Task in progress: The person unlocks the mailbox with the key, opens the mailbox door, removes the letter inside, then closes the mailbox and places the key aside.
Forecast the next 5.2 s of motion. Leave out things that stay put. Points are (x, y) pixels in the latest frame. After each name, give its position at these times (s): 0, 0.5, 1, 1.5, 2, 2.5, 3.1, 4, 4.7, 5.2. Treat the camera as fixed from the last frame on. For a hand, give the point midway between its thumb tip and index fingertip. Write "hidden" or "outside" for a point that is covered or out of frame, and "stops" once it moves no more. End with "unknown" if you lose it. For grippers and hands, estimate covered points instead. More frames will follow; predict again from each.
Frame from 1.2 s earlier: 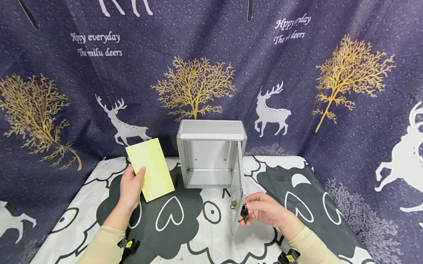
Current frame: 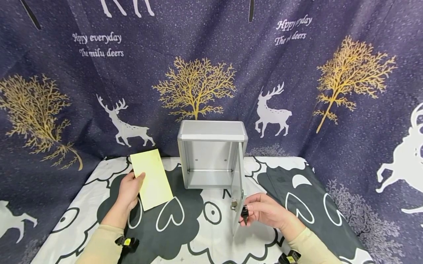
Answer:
left hand: (143, 174) (144, 178) (143, 179) (141, 177) (140, 179) (143, 177) (159, 168) (177, 158) (181, 161) (181, 161)

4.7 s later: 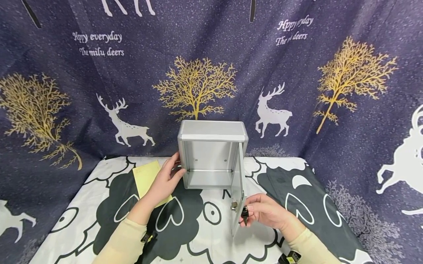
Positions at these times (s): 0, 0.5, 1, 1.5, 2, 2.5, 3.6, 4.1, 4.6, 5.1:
silver mailbox door with red characters: (238, 189) (238, 189) (237, 189) (235, 188) (229, 187) (224, 183) (217, 179) (214, 176) (213, 172) (212, 170)
black-headed keys: (245, 213) (245, 213) (244, 213) (239, 213) (229, 212) (219, 209) (205, 200) (200, 195) (197, 189) (194, 185)
right hand: (245, 212) (245, 212) (244, 212) (238, 212) (227, 212) (219, 209) (204, 200) (199, 195) (196, 190) (193, 184)

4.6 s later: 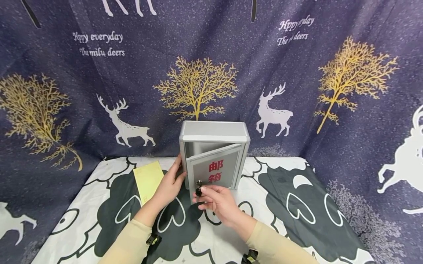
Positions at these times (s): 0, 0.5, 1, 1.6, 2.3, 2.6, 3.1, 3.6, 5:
black-headed keys: (198, 190) (196, 186) (194, 180) (193, 177) (193, 175) (193, 174) (194, 173) stops
right hand: (197, 190) (194, 184) (193, 179) (192, 176) (192, 175) (192, 175) (192, 174) (193, 174) (195, 177)

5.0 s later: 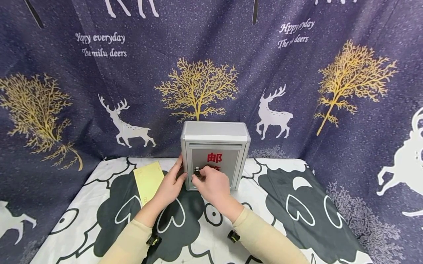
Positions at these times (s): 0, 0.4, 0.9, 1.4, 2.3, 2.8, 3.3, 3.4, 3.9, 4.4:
black-headed keys: (197, 172) (197, 173) (196, 173) (197, 174) (194, 193) (199, 195) (204, 196) (205, 196) (208, 199) (212, 202)
right hand: (196, 177) (197, 178) (197, 178) (197, 177) (192, 192) (199, 193) (204, 194) (204, 195) (206, 199) (211, 200)

